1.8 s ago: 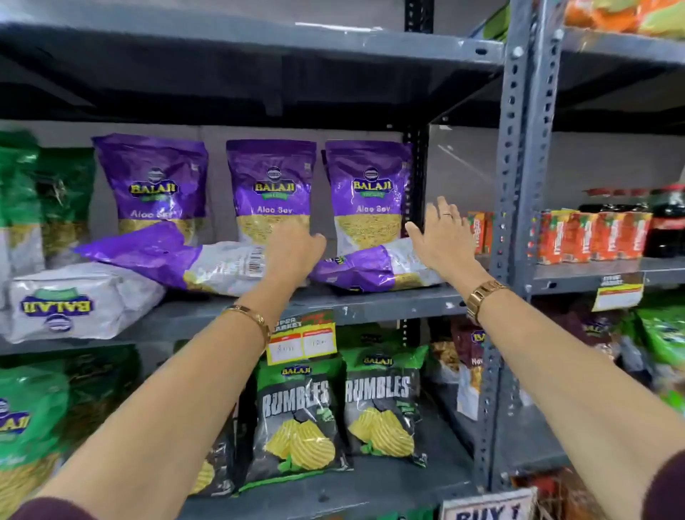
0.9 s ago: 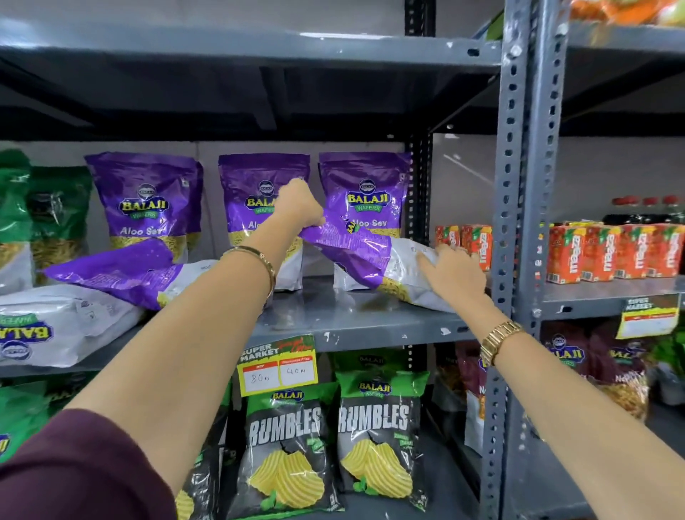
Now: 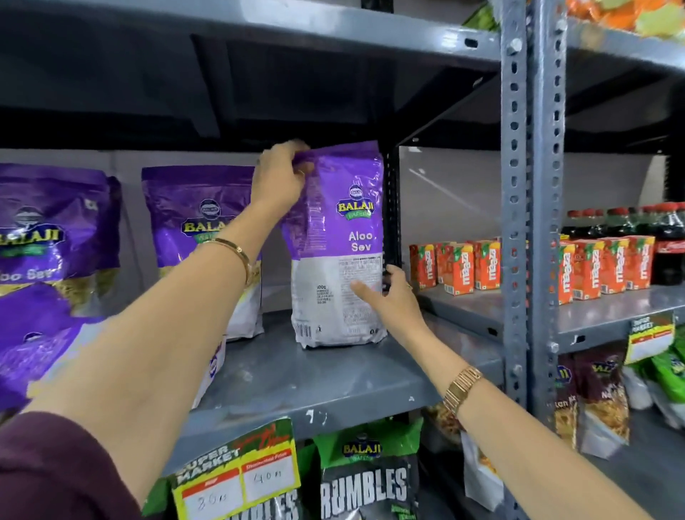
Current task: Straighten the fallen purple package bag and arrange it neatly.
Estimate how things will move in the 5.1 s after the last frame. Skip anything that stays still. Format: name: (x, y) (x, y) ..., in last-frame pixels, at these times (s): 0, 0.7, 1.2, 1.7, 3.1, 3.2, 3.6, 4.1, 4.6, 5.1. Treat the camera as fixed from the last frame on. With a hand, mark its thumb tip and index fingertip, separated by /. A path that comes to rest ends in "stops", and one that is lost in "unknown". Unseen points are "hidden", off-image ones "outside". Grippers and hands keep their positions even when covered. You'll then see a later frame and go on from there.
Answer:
purple Aloo Sev snack bag: (337, 247) (332, 245) (337, 250) (339, 252) (335, 250) (335, 250) (335, 250) (337, 249) (342, 248) (363, 246)
left hand: (306, 166)/(307, 150) (294, 241)/(300, 274) (299, 270)/(314, 280) (297, 258)/(301, 280) (337, 313)/(299, 293) (344, 318)/(302, 288) (343, 319)/(304, 286) (340, 320)/(302, 292) (335, 347)/(299, 313) (359, 359)/(316, 316)
right hand: (349, 279)/(376, 268) (352, 290)/(374, 255) (374, 294)/(365, 275) (338, 283)/(355, 260) (383, 280)/(367, 261) (377, 253)/(366, 247) (379, 245)/(372, 247) (371, 262)/(357, 288) (375, 300)/(369, 300) (400, 305)/(392, 306)

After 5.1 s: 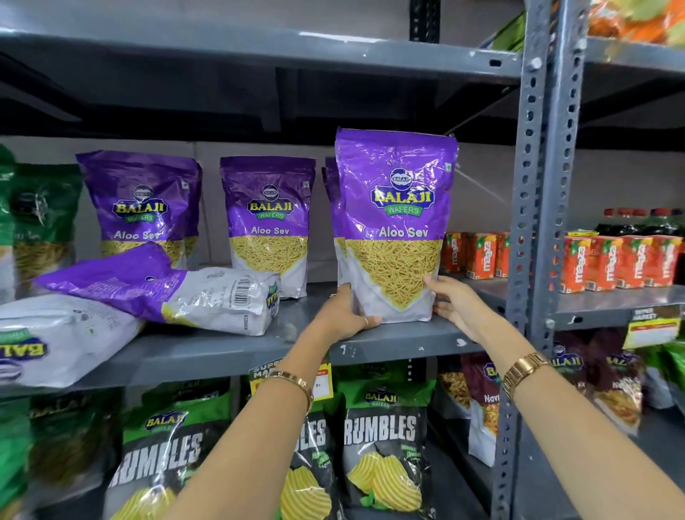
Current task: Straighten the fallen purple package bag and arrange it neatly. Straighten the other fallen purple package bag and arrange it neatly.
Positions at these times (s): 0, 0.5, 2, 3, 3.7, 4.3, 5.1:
purple Aloo Sev snack bag: (166, 294) (166, 294) (213, 252) (239, 234) (243, 234) (246, 238) (256, 233)
left hand: (382, 316)/(351, 282) (285, 251)/(273, 237) (163, 166)/(156, 154) (211, 205)/(146, 198) (230, 271)/(216, 270) (213, 237)/(231, 258) (214, 243)/(221, 273)
right hand: (420, 278)/(414, 279) (378, 249)/(380, 239) (224, 286)/(239, 258) (246, 274)/(274, 251) (273, 278)/(276, 255) (219, 282)/(263, 240) (281, 285)/(278, 267)

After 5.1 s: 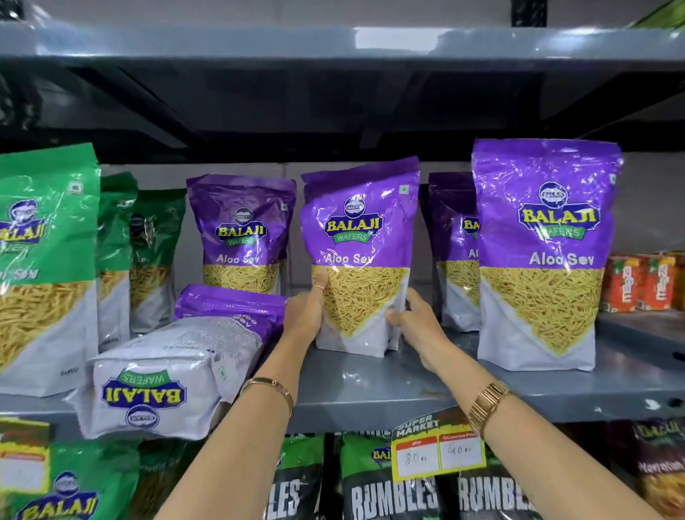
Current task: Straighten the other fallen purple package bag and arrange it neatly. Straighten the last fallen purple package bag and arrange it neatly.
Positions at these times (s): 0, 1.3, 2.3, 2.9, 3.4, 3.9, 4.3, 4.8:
purple Aloo Sev snack bag: (187, 359) (187, 359) (187, 359) (114, 375) (73, 270) (160, 259) (168, 262) (153, 266)
left hand: (322, 268)/(321, 300) (351, 353)/(314, 337) (190, 302)/(165, 322) (169, 338)/(157, 356) (163, 304)/(166, 292) (195, 313)/(195, 281) (201, 307)/(207, 298) (199, 330)/(195, 301)
right hand: (392, 316)/(386, 295) (399, 325)/(398, 315) (302, 324)/(308, 306) (219, 327)/(242, 342) (223, 286)/(209, 279) (248, 290)/(240, 269) (249, 277)/(263, 257) (252, 275)/(256, 260)

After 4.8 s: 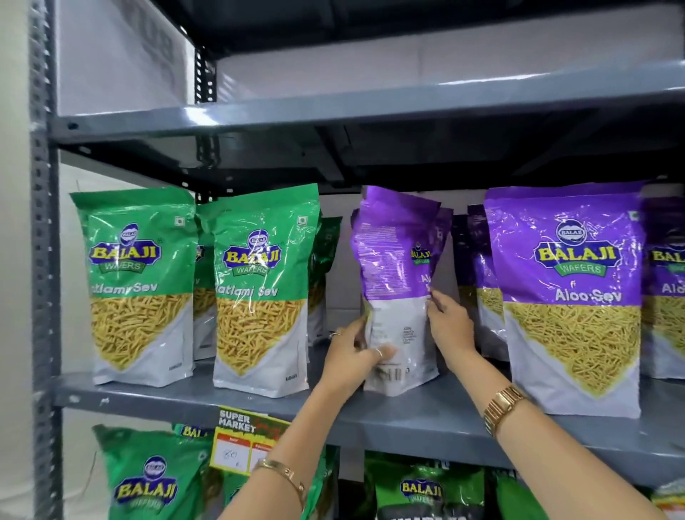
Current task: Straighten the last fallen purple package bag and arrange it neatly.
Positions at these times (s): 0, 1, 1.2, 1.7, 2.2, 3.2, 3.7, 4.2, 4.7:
left hand: (392, 351)/(387, 323) (364, 305)/(376, 314) (370, 302)/(397, 314) (355, 302)/(376, 319) (366, 314)/(372, 330) (397, 363)/(363, 339) (398, 383)/(374, 335) stops
right hand: (429, 301)/(426, 286) (423, 326)/(428, 322) (392, 354)/(424, 318) (435, 354)/(423, 336) (444, 344)/(439, 340) (464, 278)/(456, 278) (462, 241)/(465, 240) (413, 185)/(420, 167) (364, 178)/(371, 182)

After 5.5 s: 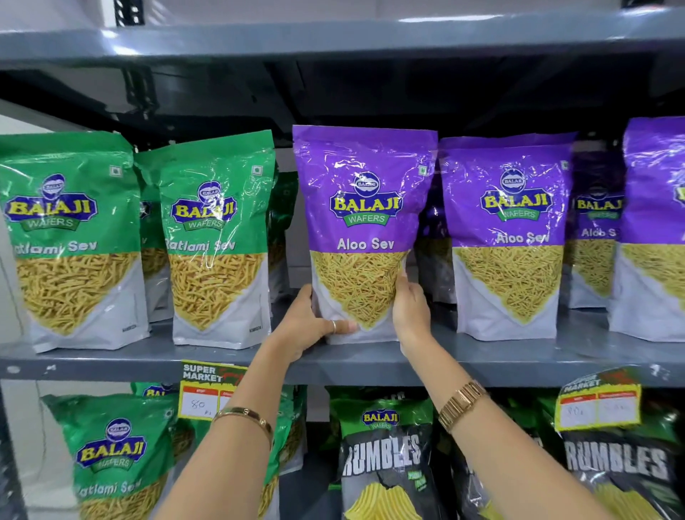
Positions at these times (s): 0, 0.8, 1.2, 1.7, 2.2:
purple Aloo Sev snack bag: (507, 238) (507, 238) (505, 236) (515, 238) (542, 236)
left hand: (358, 326)/(332, 289) (373, 282)/(343, 251) (497, 310)/(459, 283) (498, 320)/(484, 306) (617, 292)/(588, 269)
right hand: (403, 273)/(393, 284) (522, 271)/(525, 261) (547, 281)/(551, 279) (540, 291)/(533, 287) outside

